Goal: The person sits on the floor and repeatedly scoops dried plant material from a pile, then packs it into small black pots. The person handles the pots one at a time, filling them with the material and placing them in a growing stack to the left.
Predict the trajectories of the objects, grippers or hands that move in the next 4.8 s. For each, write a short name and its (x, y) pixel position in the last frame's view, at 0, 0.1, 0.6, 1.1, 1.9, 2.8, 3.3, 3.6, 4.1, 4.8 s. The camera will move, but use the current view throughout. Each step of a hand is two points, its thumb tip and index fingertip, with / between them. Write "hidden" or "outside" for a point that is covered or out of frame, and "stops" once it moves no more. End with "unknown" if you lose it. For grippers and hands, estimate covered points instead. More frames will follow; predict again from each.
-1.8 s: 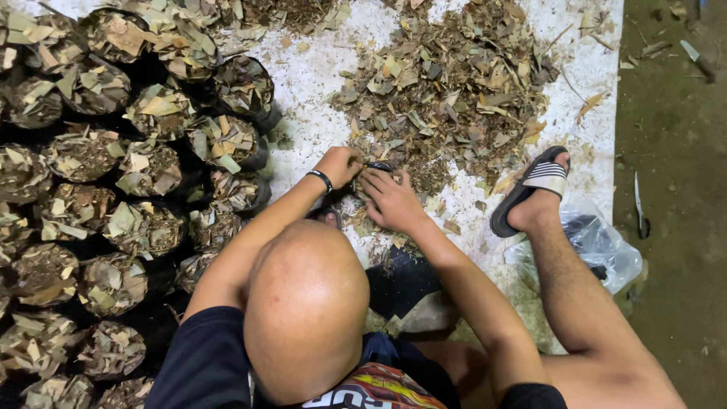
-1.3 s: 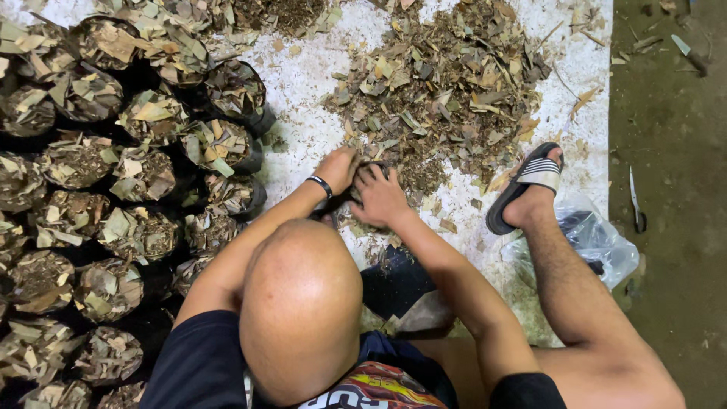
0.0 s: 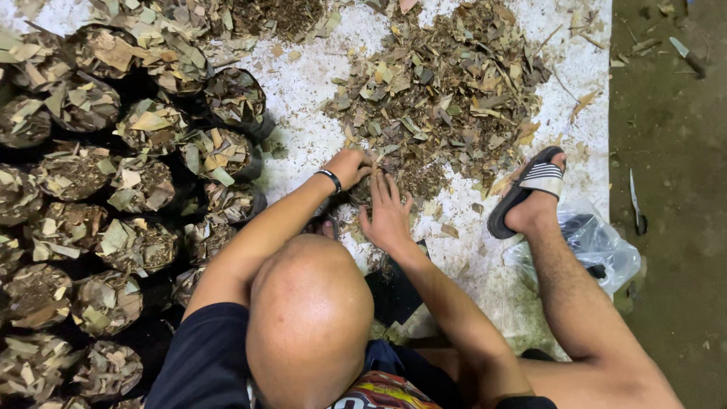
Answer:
small black plastic pot: (366, 189) (366, 189) (368, 182) (366, 187) (366, 184) (358, 191) (361, 187) (361, 188) (358, 184) (350, 184)
left hand: (369, 171)/(370, 165) (368, 169)/(371, 165) (363, 163)/(364, 162) (350, 177)/(362, 170) (356, 179)/(363, 161) (355, 166)/(361, 159) (347, 160)/(348, 158) (349, 197)/(347, 197) (343, 173)/(341, 174) (336, 177)/(336, 175)
right hand: (362, 208)/(376, 178) (357, 211)/(373, 177) (348, 200)/(369, 168) (399, 163)/(395, 117) (388, 179)/(376, 165) (361, 218)/(363, 176) (361, 195)/(360, 171) (384, 185)/(369, 172) (368, 189)/(370, 180) (358, 219)/(343, 186)

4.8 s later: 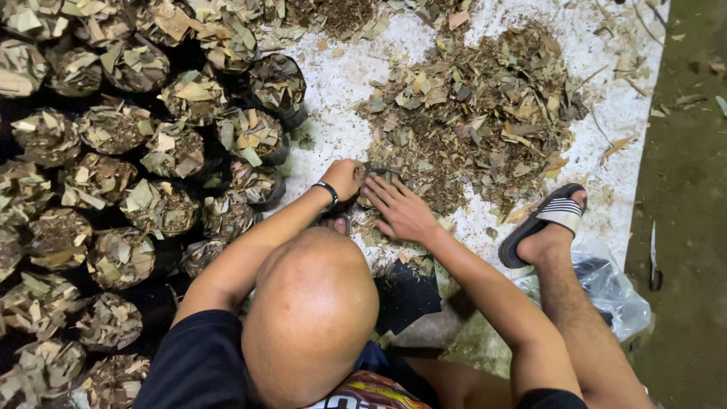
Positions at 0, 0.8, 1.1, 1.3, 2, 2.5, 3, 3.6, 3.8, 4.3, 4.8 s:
small black plastic pot: (373, 187) (370, 191) (381, 190) (382, 190) (379, 192) (383, 191) stops
left hand: (360, 179)/(360, 177) (360, 169)/(360, 165) (370, 176)/(368, 168) (370, 176)/(365, 173) (370, 183)/(370, 177) (372, 180)/(375, 178) (377, 181)/(379, 174) (382, 172)/(383, 171) (378, 181)/(383, 178) (382, 176)/(389, 169) (374, 193)/(370, 181)
right hand: (377, 223)/(367, 188) (374, 206)/(368, 177) (398, 198)/(407, 183) (406, 196)/(407, 187) (383, 214)/(389, 186) (376, 212)/(384, 178) (370, 217)/(388, 183) (369, 221)/(388, 181) (369, 222)/(389, 182) (389, 224)/(411, 198) (404, 204)/(411, 186)

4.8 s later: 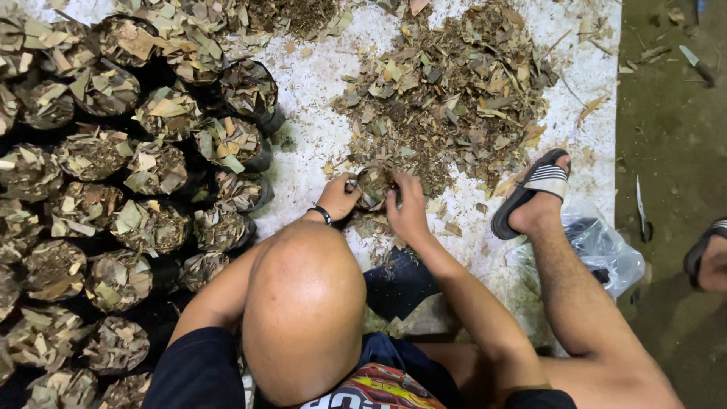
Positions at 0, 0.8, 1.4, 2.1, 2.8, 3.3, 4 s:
left hand: (360, 190)/(355, 178) (370, 192)/(371, 173) (370, 191)/(371, 169) (367, 175)/(368, 169) (366, 173)/(367, 170) (356, 196)/(350, 173) (357, 194)/(336, 187)
right hand: (390, 196)/(394, 177) (378, 205)/(383, 192) (383, 185)/(383, 176) (370, 209)/(372, 180) (370, 196)/(369, 189) (378, 189)/(375, 181) (376, 228)/(362, 192)

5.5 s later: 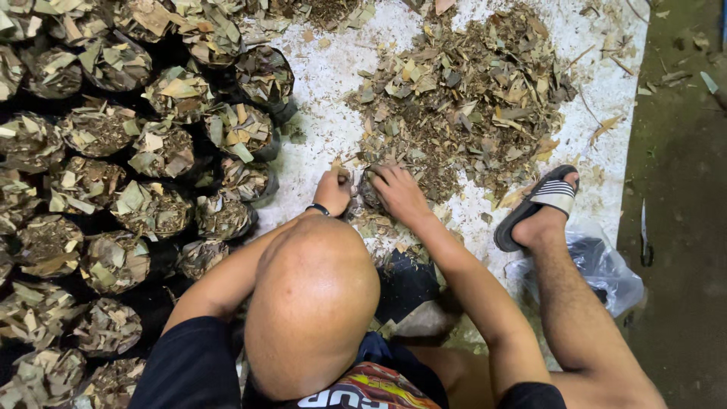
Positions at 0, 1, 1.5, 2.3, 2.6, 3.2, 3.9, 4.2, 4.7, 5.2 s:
small black plastic pot: (369, 190) (375, 183) (384, 186) (382, 181) (382, 181) (371, 187) (371, 185) (371, 185) (381, 180) (379, 184)
left hand: (349, 180)/(346, 173) (361, 183)/(359, 183) (364, 176)/(363, 152) (364, 174)/(371, 157) (363, 176)/(371, 165) (366, 172)/(360, 162) (366, 169)/(366, 165) (365, 169)/(361, 163) (373, 183)/(376, 171) (368, 182)/(370, 156)
right hand: (381, 192)/(374, 180) (375, 202)/(375, 194) (428, 158)/(421, 132) (443, 179)/(434, 162) (408, 177)/(409, 160) (386, 209)/(377, 170) (368, 213)/(371, 176) (366, 207)/(368, 179) (399, 172)/(400, 155) (375, 211)/(379, 177)

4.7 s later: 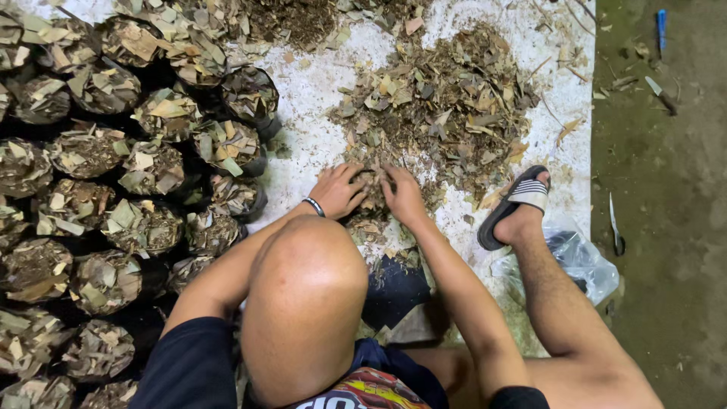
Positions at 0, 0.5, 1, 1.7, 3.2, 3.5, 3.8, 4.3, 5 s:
small black plastic pot: (369, 191) (367, 194) (362, 194) (364, 191) (362, 190) (359, 188) (359, 189) (354, 184) (359, 182)
left hand: (361, 194)/(363, 182) (356, 193)/(357, 168) (353, 183)/(351, 182) (350, 189)/(348, 189) (348, 177)/(349, 172) (346, 176)/(346, 175) (337, 185)/(336, 177) (342, 179)/(339, 176) (345, 169)/(342, 170)
right hand: (385, 182)/(385, 165) (365, 221)/(367, 187) (362, 222)/(360, 188) (373, 220)/(357, 182) (376, 217)/(356, 186) (362, 216)/(356, 187) (372, 207)/(353, 182) (375, 185)/(360, 166) (352, 206)/(352, 177)

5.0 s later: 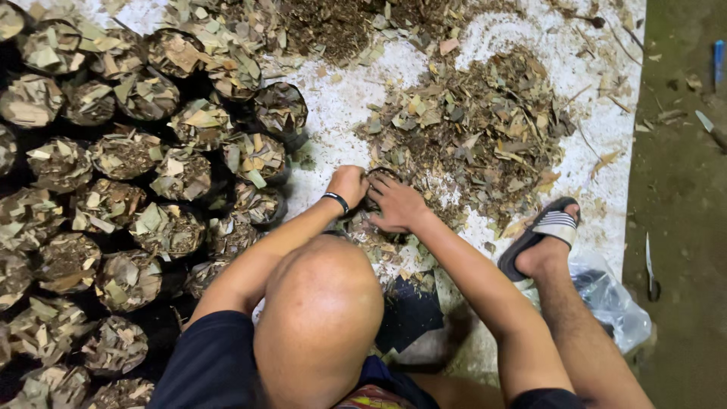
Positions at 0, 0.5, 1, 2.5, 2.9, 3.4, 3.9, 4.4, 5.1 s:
small black plastic pot: (378, 193) (377, 189) (384, 193) (219, 194) (219, 194) hidden hidden hidden hidden
flat black plastic bag: (410, 312) (410, 312) (410, 312) (410, 312) (410, 312) (377, 312) (431, 261) (537, 192) (536, 141)
left hand: (366, 179)/(362, 180) (352, 169)/(348, 177) (373, 218)/(367, 165) (255, 252)/(232, 228) (290, 252)/(293, 246) (318, 204)/(320, 195) (565, 216)/(560, 178) (520, 172)/(527, 146) (512, 124)/(508, 116)
right hand: (370, 218)/(372, 189) (402, 183)/(390, 167) (379, 221)/(407, 185) (251, 223)/(253, 196) (370, 260)/(367, 246) (383, 316)/(378, 306) (430, 274)/(428, 269) (556, 203)/(548, 185) (552, 197)/(548, 184)

